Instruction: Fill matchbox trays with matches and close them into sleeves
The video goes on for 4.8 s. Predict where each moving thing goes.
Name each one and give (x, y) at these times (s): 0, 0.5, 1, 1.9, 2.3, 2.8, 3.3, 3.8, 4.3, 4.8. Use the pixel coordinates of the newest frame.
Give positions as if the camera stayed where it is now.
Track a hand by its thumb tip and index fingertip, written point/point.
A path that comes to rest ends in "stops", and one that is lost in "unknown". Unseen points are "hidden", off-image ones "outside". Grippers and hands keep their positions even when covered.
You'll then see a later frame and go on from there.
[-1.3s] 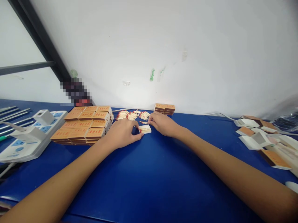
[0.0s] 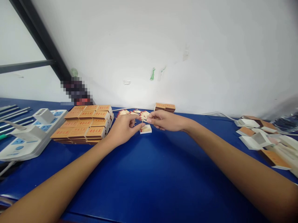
red-tipped wooden match: hidden hidden hidden (144, 119) (144, 120) (144, 125) (143, 127) (144, 127) (143, 128) hidden
left hand: (144, 124)/(141, 124) (135, 119)/(134, 121) (138, 121)/(134, 123) (145, 134)/(139, 128) stops
right hand: (144, 123)/(153, 126) (148, 125)/(151, 127) (140, 120)/(144, 122) (146, 120)/(147, 120) (146, 120)/(148, 121) (148, 124)/(150, 126) (147, 129)/(148, 129) (146, 127)/(147, 128) (144, 129)/(145, 129) (148, 120)/(149, 122)

